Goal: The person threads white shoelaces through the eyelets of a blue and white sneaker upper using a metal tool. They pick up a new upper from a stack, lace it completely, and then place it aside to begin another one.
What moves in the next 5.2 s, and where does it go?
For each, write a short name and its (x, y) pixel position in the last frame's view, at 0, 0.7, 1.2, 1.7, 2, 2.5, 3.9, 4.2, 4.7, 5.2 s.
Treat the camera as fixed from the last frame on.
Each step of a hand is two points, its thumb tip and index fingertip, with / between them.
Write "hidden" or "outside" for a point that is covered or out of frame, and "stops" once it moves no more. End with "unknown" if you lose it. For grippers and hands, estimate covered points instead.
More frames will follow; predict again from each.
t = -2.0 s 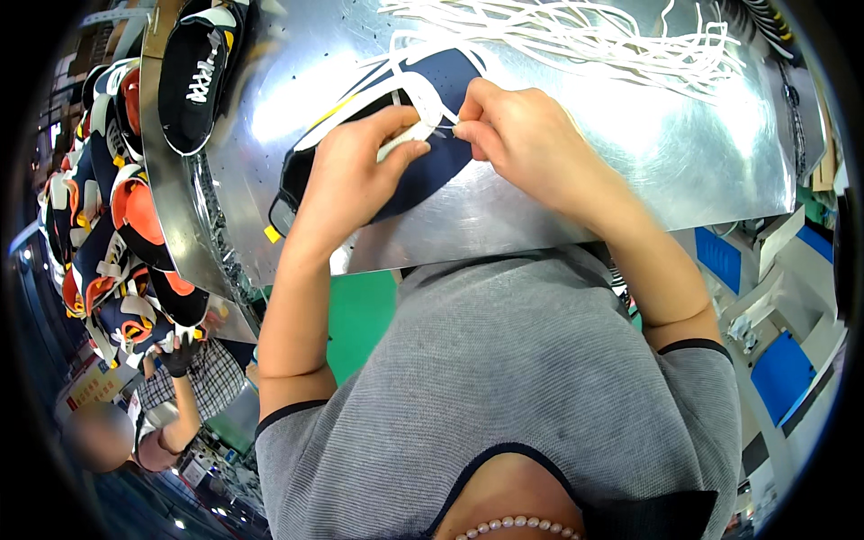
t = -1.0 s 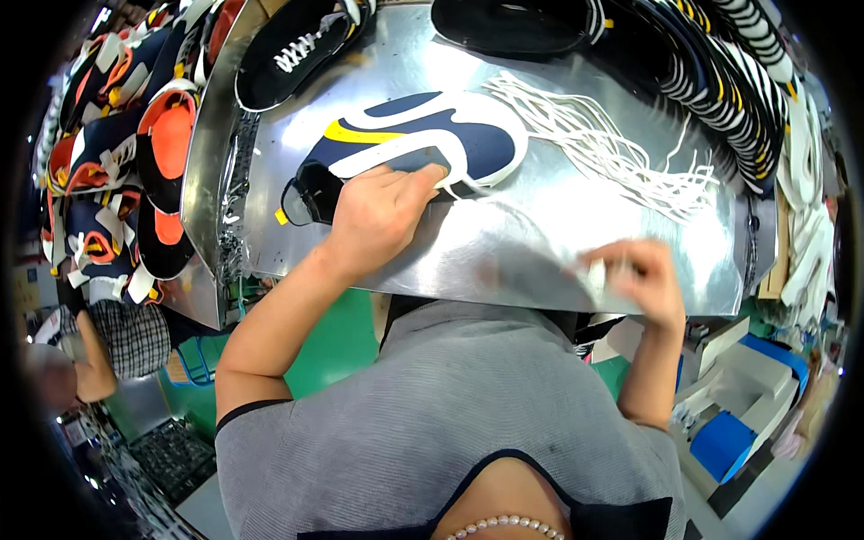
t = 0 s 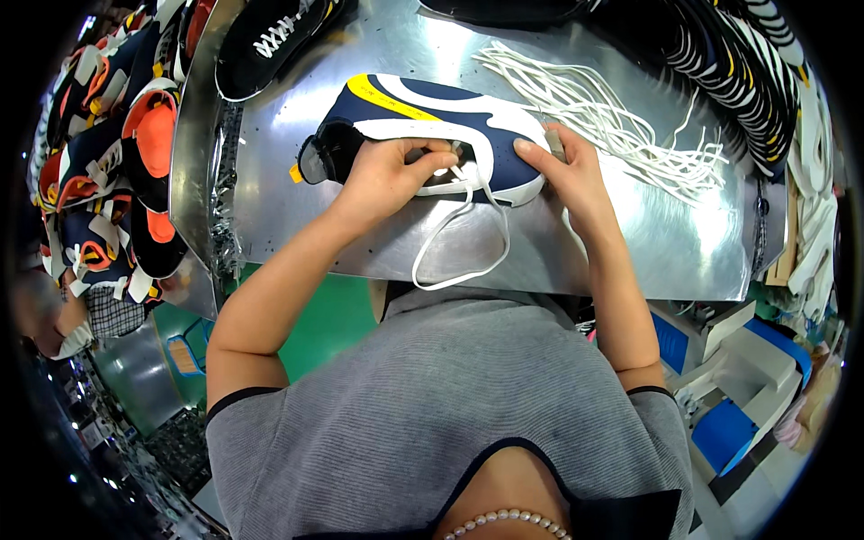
navy, white and yellow sneaker upper: (425, 142) (464, 148) (479, 151) (455, 160) (456, 165) (463, 164) (460, 167) (434, 161) (456, 158) (458, 156)
white shoelace: (470, 202) (470, 162) (520, 170) (498, 189) (500, 195) (510, 195) (508, 178) (460, 158) (488, 162) (491, 157)
metal lacing hook with taped handle: (555, 144) (589, 165) (554, 145) (516, 153) (513, 160) (541, 178) hidden (508, 102) (504, 203) (496, 197)
left hand: (443, 158)/(442, 155) (395, 152)/(395, 148) (464, 141)/(461, 122) (494, 145)/(478, 138) (493, 158)/(480, 142) (496, 161)/(483, 144) (485, 166)/(493, 167) (397, 196)/(396, 181) (463, 189)/(450, 156) (464, 184)/(445, 152)
right hand: (518, 145)/(520, 135) (565, 157)/(575, 148) (514, 141)/(514, 125) (492, 167)/(512, 129) (490, 174)/(510, 136) (526, 169)/(527, 174) (533, 118)/(528, 115) (511, 107)/(511, 102) (506, 206)/(508, 193) (499, 202)/(501, 201)

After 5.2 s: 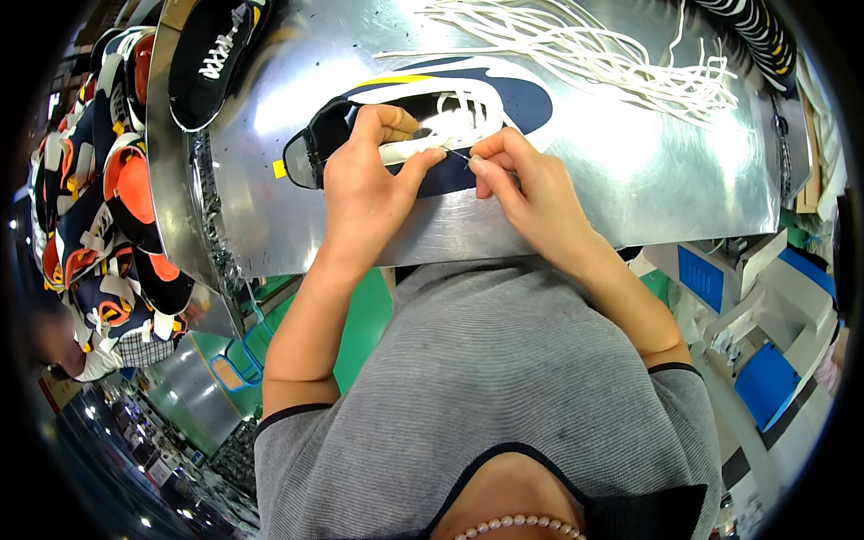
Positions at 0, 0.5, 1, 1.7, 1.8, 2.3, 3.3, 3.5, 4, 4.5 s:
navy, white and yellow sneaker upper: (419, 126) (429, 123) (427, 138) (432, 158) (433, 156) (439, 148) (425, 151) (423, 153) (421, 148) (436, 149)
white shoelace: (456, 116) (463, 120) (457, 148) (480, 148) (480, 148) (476, 132) (468, 145) (469, 153) (459, 155) (455, 170)
metal lacing hook with taped handle: (473, 161) (476, 161) (478, 172) (488, 75) (490, 71) (498, 56) (473, 78) (472, 87) (504, 134) (443, 123)
left hand: (434, 153)/(402, 125) (441, 158)/(410, 128) (435, 184)/(413, 163) (453, 200)/(437, 184) (452, 204)/(434, 184) (471, 184)/(451, 167) (447, 133)/(417, 106) (444, 139)/(416, 114) (436, 144)/(410, 118) (427, 160)/(418, 122)
right hand: (477, 165)/(480, 163) (478, 165)/(482, 167) (492, 171)/(495, 161) (463, 90)/(452, 64) outside (453, 68)/(457, 54) (434, 103)/(436, 92) (454, 100)/(454, 83) (475, 137)/(484, 125) (451, 137)/(465, 122)

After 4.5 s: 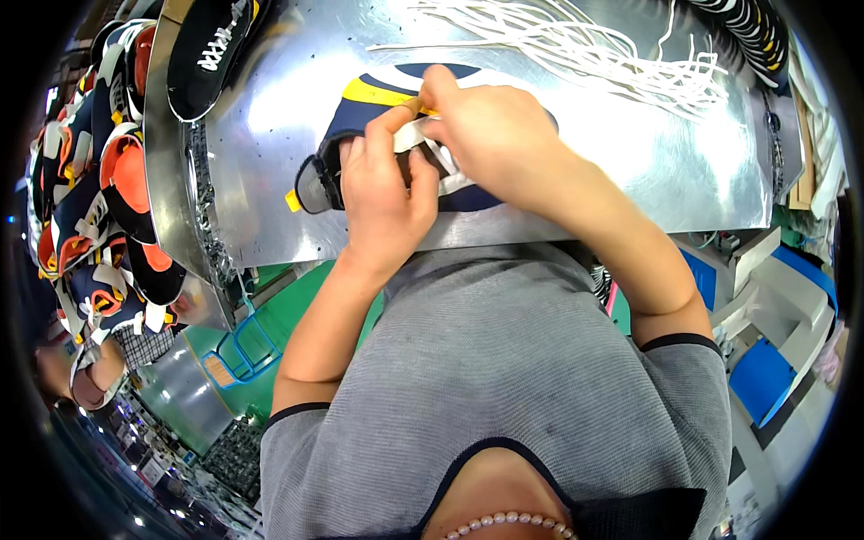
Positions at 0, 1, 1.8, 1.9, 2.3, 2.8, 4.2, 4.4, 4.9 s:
navy, white and yellow sneaker upper: (425, 139) (408, 104) (406, 112) (405, 117) (400, 116) (404, 115) (418, 136) (410, 146) (397, 147)
white shoelace: (443, 159) (452, 110) (450, 119) (457, 116) (449, 102) (459, 99) hidden (452, 141) (435, 140)
metal lacing hook with taped handle: (432, 113) (511, 262) (505, 217) (503, 135) (494, 86) (487, 142) hidden (511, 85) (464, 80)
left hand: (416, 150)/(408, 112) (433, 126)/(413, 116) (433, 134)/(419, 110) (433, 133)/(420, 110) (447, 142)/(424, 119) (448, 133)/(421, 128) (447, 180)/(442, 169) (445, 176)/(419, 124) (379, 118)/(378, 97)
right hand: (440, 127)/(453, 113) (521, 247)/(519, 228) (473, 222)/(474, 207) (469, 152)/(470, 141) (458, 83)/(465, 73) (482, 147)/(493, 140) unknown

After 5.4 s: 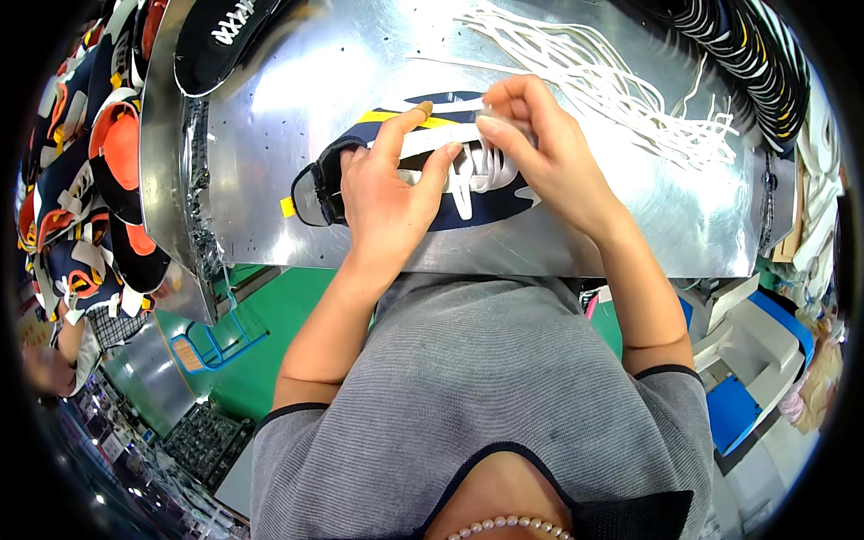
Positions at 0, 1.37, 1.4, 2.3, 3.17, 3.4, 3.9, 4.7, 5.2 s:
navy, white and yellow sneaker upper: (421, 165) (436, 170) (436, 169) (447, 154) (445, 154) (448, 152) (453, 158) stops
white shoelace: (473, 169) (467, 169) (463, 169) (479, 147) (478, 140) (483, 141) (493, 147) (485, 155) (482, 156)
metal lacing hook with taped handle: (510, 124) (504, 176) (497, 176) (513, 192) (501, 197) (482, 188) (551, 100) (522, 113) (516, 116)
left hand: (453, 150)/(426, 114) (454, 170)/(445, 115) (455, 171)/(446, 115) (440, 197)/(430, 171) (464, 183)/(443, 166) (466, 201)/(458, 177) (457, 203)/(451, 156) (453, 165)/(434, 122) (443, 169)/(429, 120)
right hand: (479, 126)/(486, 108) (491, 165)/(478, 146) (486, 168)/(469, 152) (478, 196)/(480, 194) (493, 202)/(506, 196) (474, 184)/(485, 186) (524, 97)/(522, 86) (505, 120)/(512, 112) (507, 125)/(512, 114)

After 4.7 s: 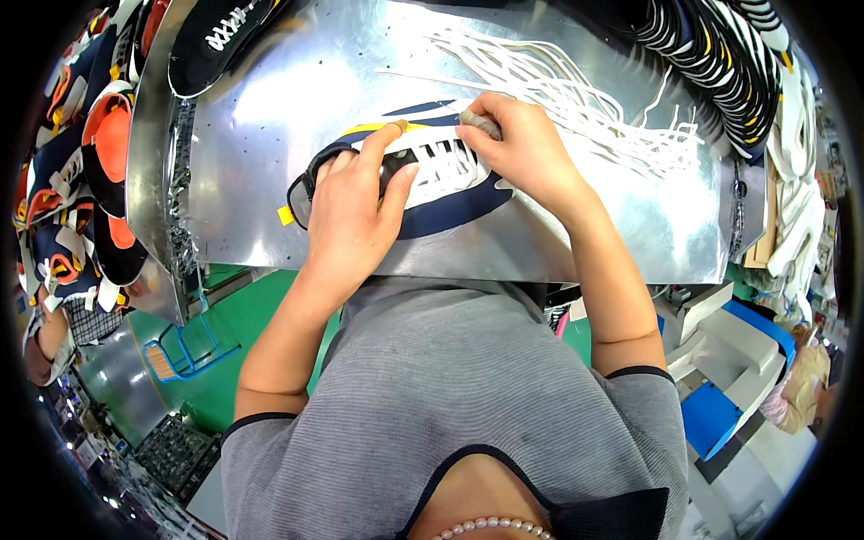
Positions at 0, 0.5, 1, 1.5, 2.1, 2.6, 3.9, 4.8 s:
navy, white and yellow sneaker upper: (410, 173) (413, 172) (413, 173) (414, 172) (418, 172) (418, 173) (457, 231) (461, 227)
white shoelace: (443, 162) (441, 164) (440, 165) (443, 163) (445, 163) (448, 164) (463, 252) (479, 241)
metal lacing hook with taped handle: (481, 124) (475, 128) (479, 126) (483, 127) (492, 131) (513, 159) hidden hidden
left hand: (412, 171)/(397, 131) (403, 175)/(393, 130) (406, 175)/(395, 126) (411, 174)/(398, 126) (413, 172)/(404, 122) (413, 166)/(403, 116) (437, 199)/(478, 176) (460, 217)/(480, 190)
right hand: (464, 130)/(472, 124) (466, 136)/(472, 126) (467, 139)/(473, 129) (473, 137)/(476, 131) (479, 144)/(479, 134) (491, 172)/(491, 165) (484, 289)/(478, 239) (492, 242)/(477, 208)

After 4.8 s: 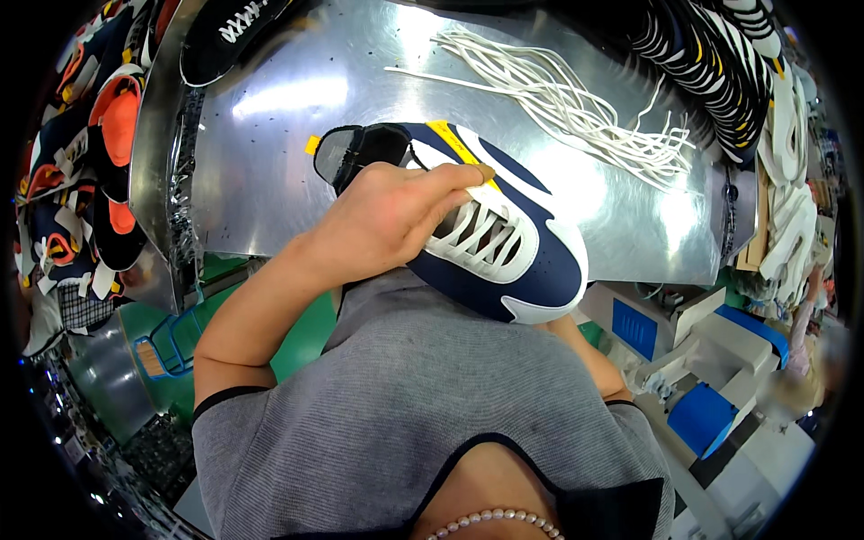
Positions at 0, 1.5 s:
navy, white and yellow sneaker upper: (462, 220) (484, 224)
white shoelace: (479, 234) (502, 250)
left hand: (463, 205)/(483, 181) (484, 208)/(511, 186)
right hand: (491, 237)/(477, 206) (501, 203)/(471, 193)

